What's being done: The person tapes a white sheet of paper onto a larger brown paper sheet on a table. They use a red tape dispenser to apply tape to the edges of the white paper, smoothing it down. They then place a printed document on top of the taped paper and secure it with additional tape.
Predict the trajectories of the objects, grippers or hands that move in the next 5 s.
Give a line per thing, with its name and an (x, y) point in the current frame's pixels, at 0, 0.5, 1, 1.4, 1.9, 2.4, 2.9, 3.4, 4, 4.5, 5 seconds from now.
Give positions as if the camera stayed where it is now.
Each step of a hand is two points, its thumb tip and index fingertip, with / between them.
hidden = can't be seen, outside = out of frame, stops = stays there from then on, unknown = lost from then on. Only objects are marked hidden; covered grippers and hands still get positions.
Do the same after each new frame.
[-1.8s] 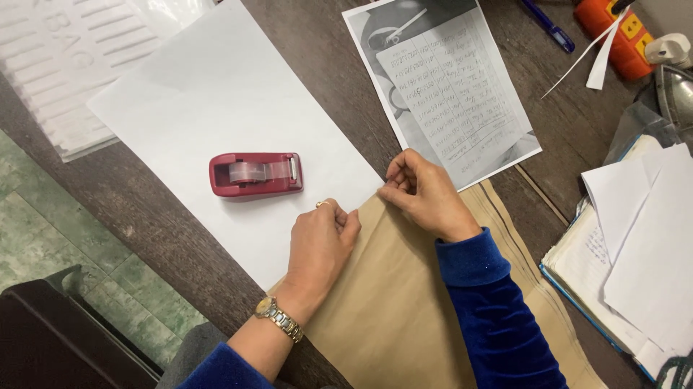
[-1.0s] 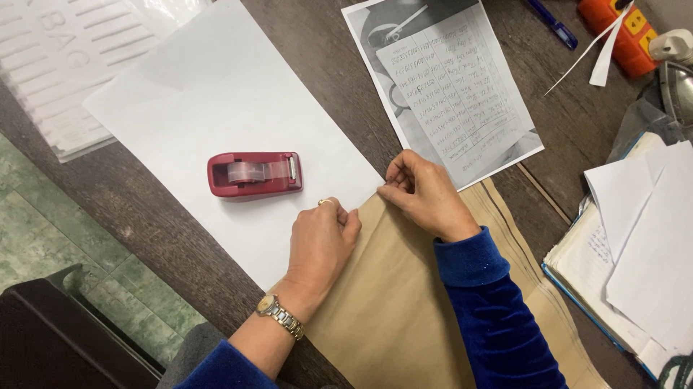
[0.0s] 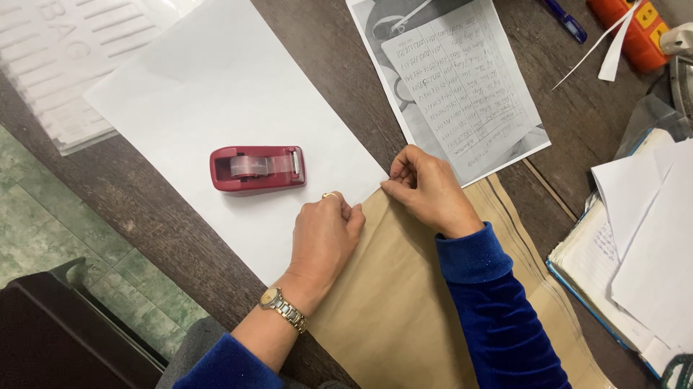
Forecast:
large brown paper sheet: (439, 310) (439, 310) (439, 310) (439, 310) (439, 310) (439, 310) (439, 310) (456, 337) (501, 382) (584, 386) outside
blank white paper sheet: (235, 133) (235, 133) (235, 133) (235, 133) (235, 133) (235, 133) (235, 133) (235, 133) (235, 133) (265, 186) (304, 232)
left hand: (356, 207)/(347, 225) (356, 208)/(345, 225) (355, 203)/(341, 226) (357, 207)/(337, 200) (322, 252)/(344, 216) (316, 255)/(341, 216) (338, 261)/(346, 221) (338, 264)/(344, 224) (335, 272)/(336, 224) (376, 307)/(366, 257) outside/(419, 349)
right hand: (388, 186)/(394, 177) (388, 187)/(393, 179) (389, 186)/(400, 180) (387, 186)/(402, 181) (389, 185)/(407, 185) (525, 264)/(531, 262) outside outside outside outside outside

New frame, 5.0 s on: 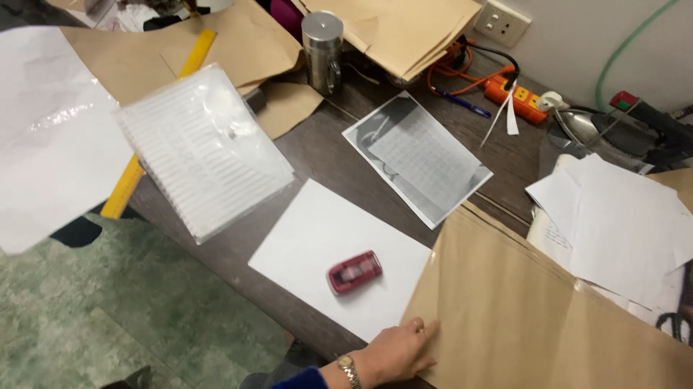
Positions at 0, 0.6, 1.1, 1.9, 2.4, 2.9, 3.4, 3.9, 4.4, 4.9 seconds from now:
gray printed document: (418, 158) (418, 158) (413, 147) (391, 174) (391, 158) (386, 171) stops
large brown paper sheet: (568, 330) (543, 310) stops
left hand: (433, 364)/(435, 325) (264, 228)/(272, 220) (283, 212)/(290, 207) (326, 137)/(326, 134) (330, 144)/(328, 143) (332, 173)/(332, 157) stops
right hand: (649, 293)/(654, 279) (418, 226)/(419, 197) (436, 211)/(425, 196) (477, 183)/(472, 186) (440, 199)/(446, 196) (439, 226)/(452, 222) (431, 234)/(448, 214) (436, 233)/(443, 216) stops

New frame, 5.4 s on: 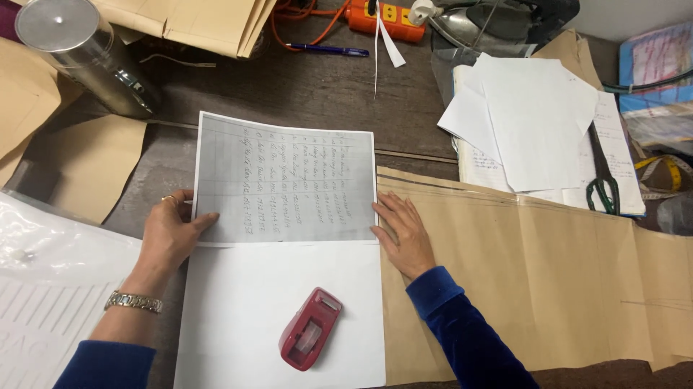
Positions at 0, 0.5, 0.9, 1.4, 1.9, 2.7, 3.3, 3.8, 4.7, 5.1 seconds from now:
left hand: (215, 219)/(204, 199) (216, 216)/(204, 200) (216, 216)/(205, 199) (209, 222)/(190, 202) (273, 275)/(267, 243) (251, 255)/(245, 234) (216, 234)/(193, 219) (206, 226)/(197, 222) (208, 220)/(197, 222) (207, 224)/(192, 209)

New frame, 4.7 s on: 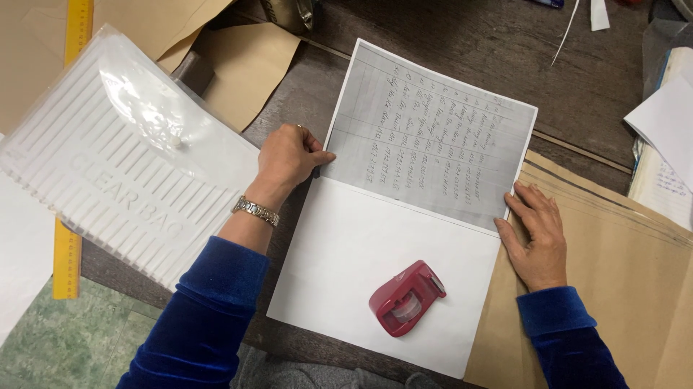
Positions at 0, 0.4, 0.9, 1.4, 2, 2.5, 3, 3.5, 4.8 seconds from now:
left hand: (330, 158)/(319, 156) (329, 161)/(321, 142) (365, 198)/(365, 169) (371, 208)/(383, 181) (364, 209)/(384, 182) (367, 208)/(386, 180) (364, 208)/(385, 180) (364, 210)/(384, 179) (366, 212)/(376, 184)
right hand: (497, 221)/(506, 197) (498, 218)/(506, 196) (497, 218)/(505, 195) (494, 229)/(489, 205) (488, 240)/(480, 218) (478, 234)/(487, 212) (489, 210)/(512, 184) (480, 213)/(501, 186) (416, 331)/(405, 276)

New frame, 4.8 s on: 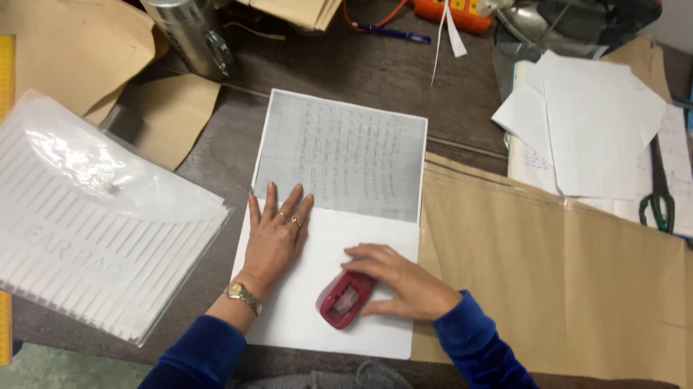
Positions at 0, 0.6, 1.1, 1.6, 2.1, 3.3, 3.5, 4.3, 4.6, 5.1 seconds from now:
red tape dispenser: (346, 296) (345, 295) (352, 293) (348, 299) (362, 176) (361, 152) stops
strip of clear tape: hidden hidden hidden hidden hidden hidden hidden (396, 153) (407, 146) (394, 199)
left hand: (306, 223)/(311, 197) (309, 223)/(314, 193) (311, 221)/(315, 192) (309, 221)/(314, 194) (311, 222)/(318, 196) (315, 219)/(317, 191) (343, 192)/(339, 151) (370, 177)/(368, 142) (369, 177)/(368, 143) (397, 206)/(381, 185)
right hand: (360, 313)/(343, 267) (356, 322)/(335, 282) (362, 294)/(348, 271) (354, 301)/(328, 285) (356, 201)/(357, 160) (393, 131)/(386, 125) (397, 136)/(388, 134) (406, 155)/(412, 155) (414, 144)/(422, 145) (397, 203)/(398, 201)

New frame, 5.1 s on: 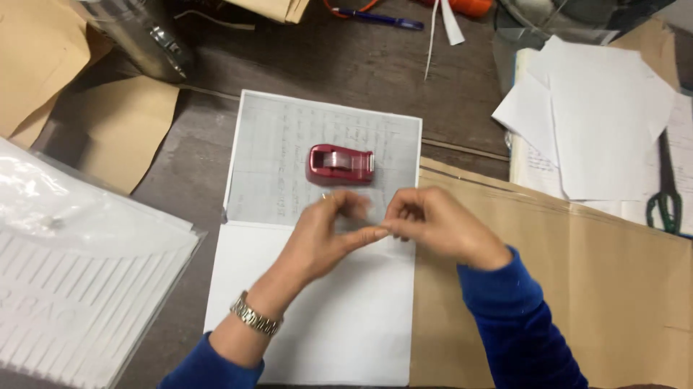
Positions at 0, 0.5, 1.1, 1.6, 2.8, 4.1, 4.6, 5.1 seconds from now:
strip of clear tape: (382, 225) (348, 304) (359, 297) (350, 271) (333, 267) (334, 258) stops
left hand: (385, 237)/(367, 209) (328, 307)/(325, 308) (345, 295)/(342, 297) (338, 270)/(328, 261) (320, 266)/(315, 265) (320, 253)/(314, 231) (322, 254)/(314, 222) (322, 255)/(318, 229)
right hand: (385, 228)/(387, 225) (366, 308)/(367, 276) (370, 299)/(375, 303) (361, 269)/(368, 278) (345, 267)/(352, 275) (346, 263)/(351, 270) (346, 263)/(353, 268) (352, 257)/(358, 263)

